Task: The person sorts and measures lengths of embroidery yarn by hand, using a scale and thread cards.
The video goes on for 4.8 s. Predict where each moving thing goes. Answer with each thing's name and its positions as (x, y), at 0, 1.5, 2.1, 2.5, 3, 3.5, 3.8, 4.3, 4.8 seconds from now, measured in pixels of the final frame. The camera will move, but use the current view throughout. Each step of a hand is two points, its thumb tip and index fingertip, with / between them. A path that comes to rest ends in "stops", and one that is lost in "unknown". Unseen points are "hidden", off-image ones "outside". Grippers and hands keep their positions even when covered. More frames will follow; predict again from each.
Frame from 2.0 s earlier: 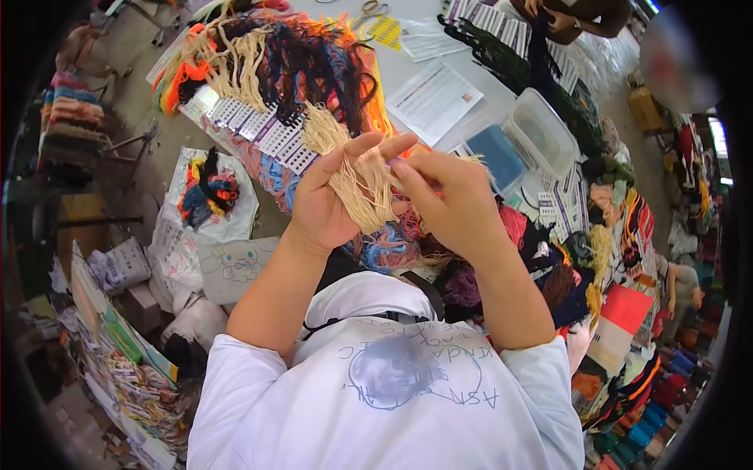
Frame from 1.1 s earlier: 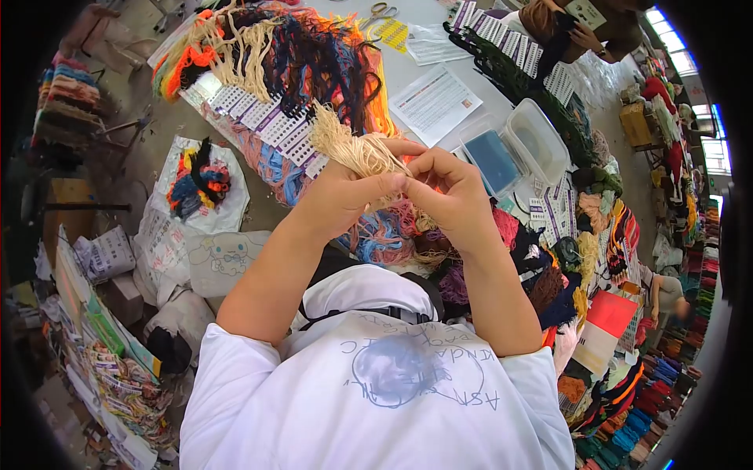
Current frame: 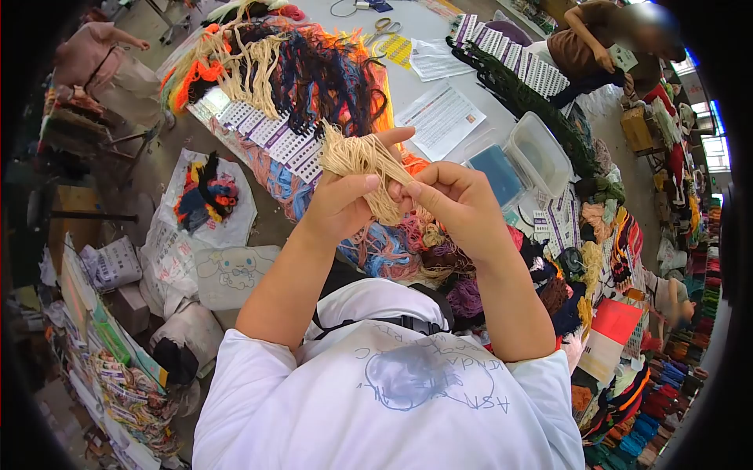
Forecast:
large beige yarn bundle: (362, 164) (366, 181) (254, 143) (361, 130) (381, 159) (405, 168) (416, 170) stops
small beige yarn bunch: (398, 170) (525, 181) (560, 301) (624, 242) (582, 150) (495, 174) stops
left hand: (379, 182)/(411, 138) (282, 132)/(285, 147) (179, 65)/(182, 69) (314, 70)/(334, 67) (339, 135)/(360, 133) (359, 149)/(378, 147) (378, 146)/(396, 147) (382, 155)/(402, 157) (374, 160)/(393, 162)
right hand: (411, 191)/(406, 193) (581, 212)/(578, 203) (619, 325)/(616, 319) (691, 249)/(685, 242) (678, 143)/(670, 142) (504, 222)/(500, 221) (510, 231)/(508, 227) (504, 221)/(506, 214) (503, 217)/(503, 211)

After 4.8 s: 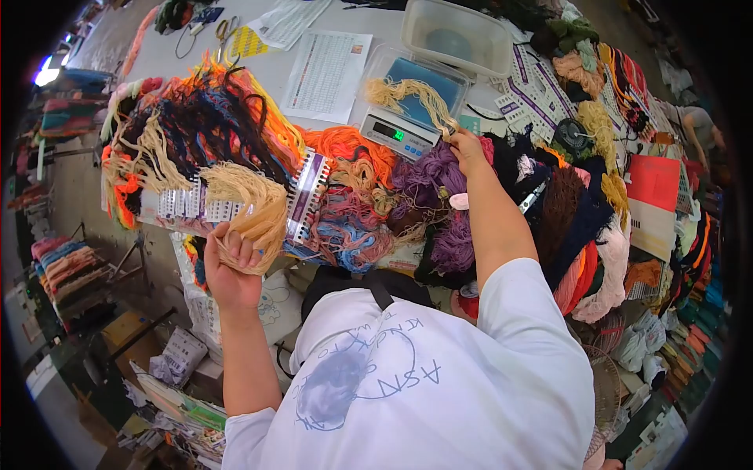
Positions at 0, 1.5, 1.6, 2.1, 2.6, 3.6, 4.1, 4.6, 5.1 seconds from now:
large beige yarn bundle: (259, 209) (172, 338) (166, 338) (173, 320) (170, 312) (165, 293) (207, 263) (170, 254) (166, 276)
small beige yarn bunch: (414, 92) (207, 283) hidden hidden hidden hidden hidden hidden hidden
small beige yarn bunch: hidden hidden hidden hidden (212, 260) (220, 249) (495, 181) (568, 191) (583, 213)
left hand: (211, 237)/(226, 224) (149, 323)/(159, 313) (150, 324)/(170, 312) (197, 335)/(188, 294) (187, 326)/(168, 279) (173, 322)/(184, 258) (97, 292)/(94, 281) (75, 271)/(75, 256) (86, 282)/(85, 264)
right hand: (451, 136)/(449, 127) (207, 316)/(198, 302) (208, 326)/(197, 314) (209, 327)/(211, 321) (197, 319)/(198, 307) (213, 299)/(214, 293) (610, 176)/(602, 169) (642, 211)/(636, 207) (664, 235)/(658, 230)

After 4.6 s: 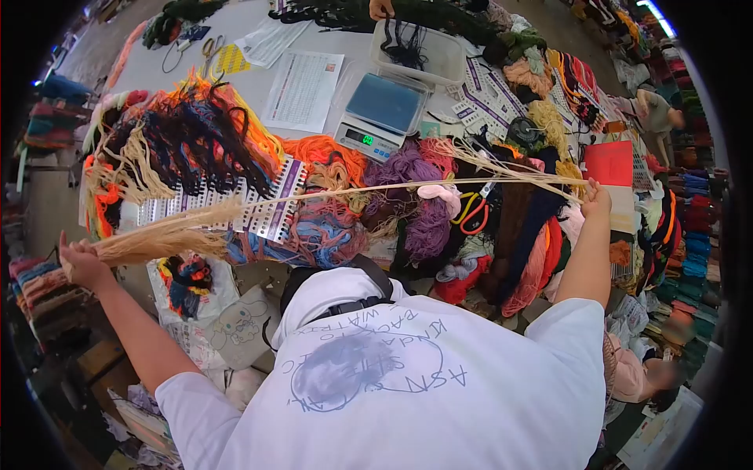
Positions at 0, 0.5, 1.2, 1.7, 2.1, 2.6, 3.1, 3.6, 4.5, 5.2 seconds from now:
large beige yarn bundle: (159, 241) (155, 262) (210, 226) (229, 229) (242, 216) (264, 203) (286, 193) (295, 197) (290, 200) (280, 202)
small beige yarn bunch: (524, 174) (537, 181) (470, 71) (382, 13) (405, 78) (387, 108) stops
left hand: (63, 247)/(64, 234) (73, 258)/(74, 240) (137, 229)/(146, 212) (165, 248)/(174, 235) (181, 225)/(192, 212) (209, 211)/(221, 202) (233, 192)/(252, 182) (245, 197)/(262, 191) (244, 205)/(260, 197) (240, 207)/(258, 197)
right hand: (595, 181)/(589, 178) (616, 186)/(610, 185) unknown

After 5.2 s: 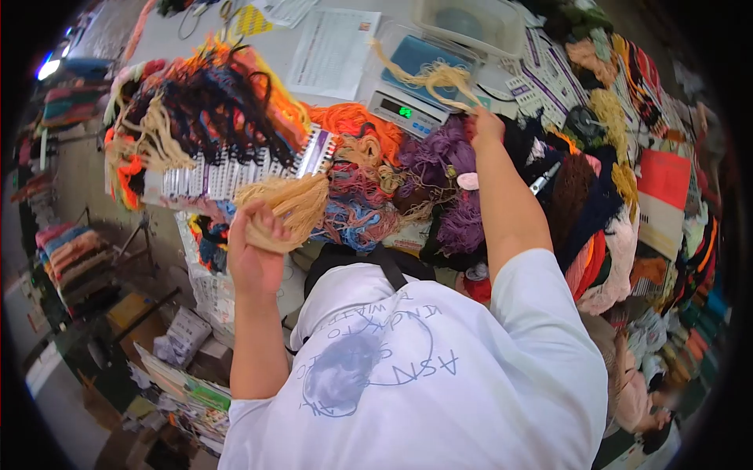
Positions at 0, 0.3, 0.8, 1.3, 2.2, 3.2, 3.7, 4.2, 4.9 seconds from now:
large beige yarn bundle: (286, 207) (242, 231) (200, 283) (197, 295) (94, 271) (164, 171) (167, 172) (152, 167) (151, 170)
small beige yarn bunch: (429, 79) (333, 117) (252, 234) (234, 258) (562, 203) (265, 164) (261, 166) (235, 167) (203, 170)
left hand: (240, 214)/(260, 202) (233, 218)/(262, 180) (203, 278)/(225, 231) (203, 297)/(229, 257) (53, 275)/(53, 272) (210, 172)/(215, 170) (213, 171)/(216, 172) (180, 160)/(186, 159) (166, 166)/(166, 166)
right hand: (479, 102)/(475, 107) (312, 174)/(308, 175) (233, 280)/(235, 275) (218, 303)/(215, 299) (608, 307)/(607, 281) (213, 170)/(217, 171) (209, 174)/(211, 169) (210, 175)/(208, 169) (221, 170)/(222, 168)

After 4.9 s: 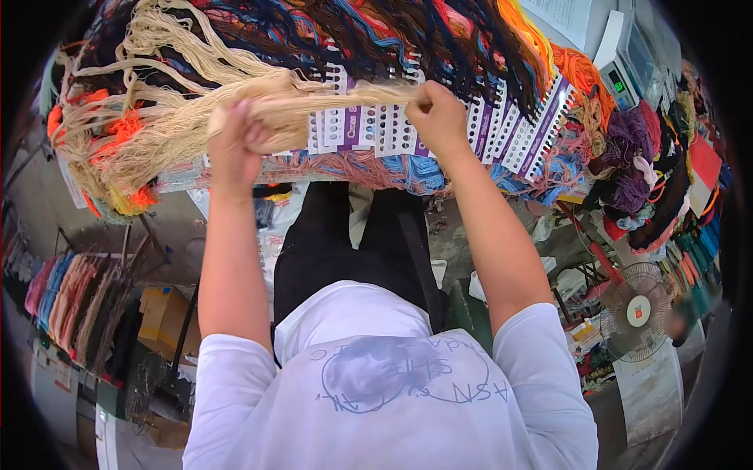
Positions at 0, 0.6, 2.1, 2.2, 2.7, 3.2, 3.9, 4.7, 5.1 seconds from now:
large beige yarn bundle: (206, 127) (186, 127) (149, 141) (132, 145) (256, 89) (270, 93) (274, 91) (237, 103) (227, 104)
small beige yarn bunch: hidden hidden (531, 113) (595, 146) (519, 100) (511, 103) (488, 108) (336, 110) (311, 85)
small beige yarn bunch: (335, 100) (266, 93) (264, 31) stops
white and purple thread card: (400, 127) (367, 122) (344, 121) stops
left hand: (254, 105)/(247, 105) (124, 109)/(127, 120) (51, 176)/(62, 152) (40, 182)/(45, 163) (383, 108)/(381, 99) (396, 104)/(397, 107) (382, 106)/(392, 98) (267, 125)/(256, 127) (163, 100)/(163, 108)
right hand: (410, 102)/(414, 100) (385, 107)/(393, 97) (640, 238)/(637, 240) (651, 271)/(649, 270) (414, 102)/(414, 100) (406, 117)/(405, 108) (426, 125)/(427, 100) (428, 93)/(430, 94) (405, 105)/(411, 92)

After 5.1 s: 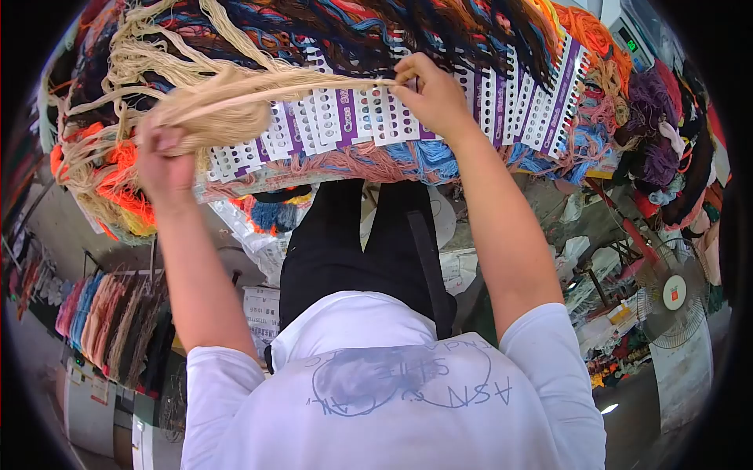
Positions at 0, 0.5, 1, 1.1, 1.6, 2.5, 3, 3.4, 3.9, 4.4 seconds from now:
large beige yarn bundle: (212, 117) (151, 124) (186, 122) (193, 113) (184, 133) (178, 110) (263, 84) (244, 86) (268, 77) (266, 81)
small beige yarn bunch: hidden hidden hidden hidden (312, 114) (626, 131) (518, 74) (521, 80) (502, 97) (349, 82)
small beige yarn bunch: (294, 82) (256, 59) (256, 59) (256, 59) (256, 59) (256, 59) hidden hidden hidden hidden
white and purple thread card: hidden hidden hidden hidden hidden (457, 109) (420, 111) (413, 109) (418, 121) (425, 109)
left hand: (146, 125)/(147, 133) (80, 130)/(81, 120) (264, 89)/(275, 75) (278, 86)/(290, 75) (181, 101)/(308, 31) (244, 68)/(262, 56) (404, 81)/(406, 81) (357, 63)/(359, 71) (416, 93)/(414, 78) (259, 93)/(252, 92)
right hand: (400, 88)/(405, 73) (392, 64)/(399, 58) (370, 46)/(379, 40) (379, 26)/(386, 24) (384, 78)/(390, 57) (617, 161)/(611, 144) (423, 81)/(426, 78) (428, 95)/(427, 76) (441, 97)/(439, 65) (436, 80)/(442, 80)

